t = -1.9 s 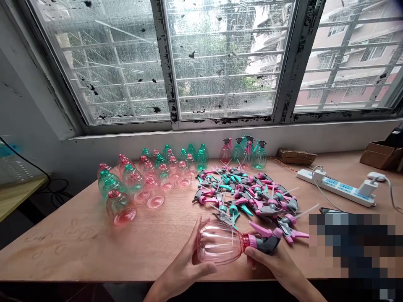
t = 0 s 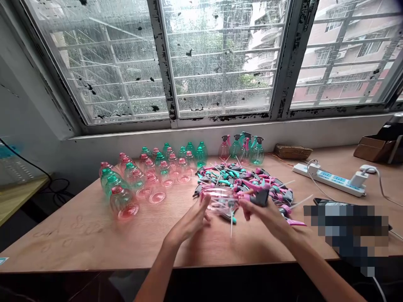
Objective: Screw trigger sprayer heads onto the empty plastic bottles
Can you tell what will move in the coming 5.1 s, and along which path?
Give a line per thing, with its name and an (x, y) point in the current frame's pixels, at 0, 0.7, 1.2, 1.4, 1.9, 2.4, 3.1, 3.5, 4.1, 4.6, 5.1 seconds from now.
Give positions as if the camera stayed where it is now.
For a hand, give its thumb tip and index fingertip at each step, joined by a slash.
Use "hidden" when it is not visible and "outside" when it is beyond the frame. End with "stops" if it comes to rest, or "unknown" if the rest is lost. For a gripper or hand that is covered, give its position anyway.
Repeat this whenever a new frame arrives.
pink plastic bottle: (220, 201) (219, 222) (220, 223) (213, 223) (214, 222) (216, 222) (216, 224) (219, 223) (215, 225) stops
pink and grey trigger sprayer: (258, 197) (261, 231) (263, 231) (257, 231) (255, 225) (258, 224) (259, 227) (260, 225) (258, 229) stops
left hand: (212, 209)/(210, 194) (212, 239)/(197, 204) (213, 239)/(199, 206) (210, 236)/(197, 205) (212, 237)/(197, 204) (213, 237)/(199, 205) (213, 240)/(196, 205) (212, 239)/(199, 206) (214, 243)/(196, 205) stops
right hand: (242, 205)/(242, 204) (239, 231)/(242, 234) (244, 232)/(244, 226) (237, 231)/(238, 224) (236, 226)/(237, 227) (240, 225)/(240, 224) (240, 228)/(240, 226) (242, 226)/(242, 225) (239, 230)/(238, 226) stops

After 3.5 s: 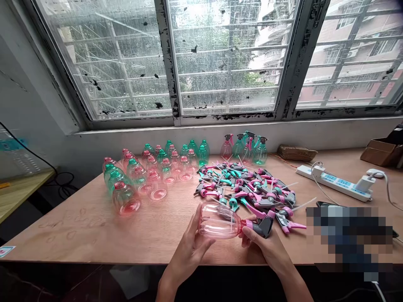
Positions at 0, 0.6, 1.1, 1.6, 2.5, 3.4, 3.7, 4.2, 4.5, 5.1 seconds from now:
left hand: (213, 238)/(200, 205) (215, 241)/(197, 203) (215, 242)/(198, 204) (215, 242)/(197, 204) (218, 246)/(196, 203) (216, 241)/(193, 202) (215, 241)/(200, 204) (215, 241)/(198, 203) (216, 243)/(199, 204) (214, 240)/(199, 203)
right hand: (243, 226)/(243, 225) (240, 229)/(239, 226) (240, 229)/(239, 224) (238, 231)/(238, 225) (239, 228)/(238, 225) (240, 229)/(238, 231) (242, 227)/(241, 226) (242, 229)/(240, 230) stops

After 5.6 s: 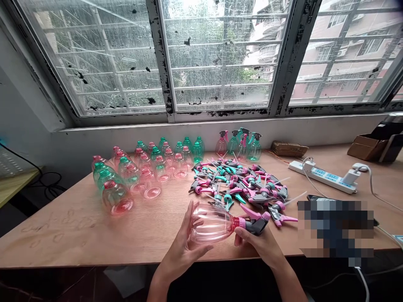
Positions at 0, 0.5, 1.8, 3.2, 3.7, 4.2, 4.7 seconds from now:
pink plastic bottle: (212, 224) (211, 224) (212, 223) (213, 226) (211, 234) (212, 239) (205, 243)
pink and grey trigger sprayer: (256, 226) (256, 226) (256, 225) (266, 242) (262, 242) (264, 246) (266, 271)
left hand: (210, 241)/(192, 201) (210, 241)/(192, 202) (208, 238)/(197, 204) (198, 240)/(191, 223) (198, 256)/(190, 219) (206, 259)/(191, 221) (197, 269)/(184, 223)
right hand: (235, 227)/(233, 228) (235, 227)/(234, 226) (236, 226)/(237, 227) (241, 240)/(240, 244) (240, 246)/(238, 250) (242, 252)/(239, 255) (231, 274)/(233, 251)

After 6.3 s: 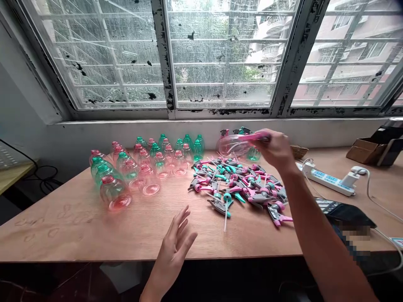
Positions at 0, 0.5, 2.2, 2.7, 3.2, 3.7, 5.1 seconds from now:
pink plastic bottle: (223, 181) (227, 150) (235, 149) (231, 144) stops
pink and grey trigger sprayer: (249, 174) (239, 143) (236, 135) (228, 129) (229, 130) (234, 132) (228, 131)
left hand: (192, 231)/(188, 208) (192, 235)/(194, 216) (194, 237)/(198, 221) (215, 200)/(215, 185) (229, 165)/(230, 161) (221, 170)/(221, 169) (206, 142)/(205, 137)

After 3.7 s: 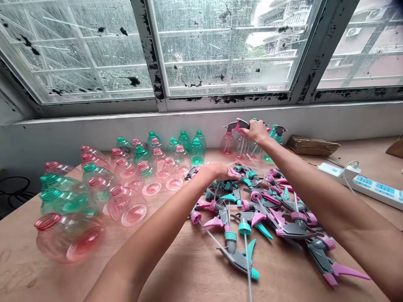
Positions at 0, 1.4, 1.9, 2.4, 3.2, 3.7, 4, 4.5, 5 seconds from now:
green plastic bottle: (197, 153) (197, 152) (209, 154) outside outside outside outside outside outside
teal and grey trigger sprayer: (250, 220) (250, 220) (250, 220) (248, 218) (279, 218) outside outside outside outside
left hand: (231, 180)/(229, 177) (209, 142)/(207, 135) (224, 164)/(185, 108) outside outside outside outside/(190, 257) outside/(206, 279) outside/(196, 262)
right hand: (240, 130)/(247, 130) (229, 125)/(235, 118) (235, 150)/(236, 151) (247, 234)/(239, 231) (278, 231)/(278, 219) outside/(262, 297) outside outside outside

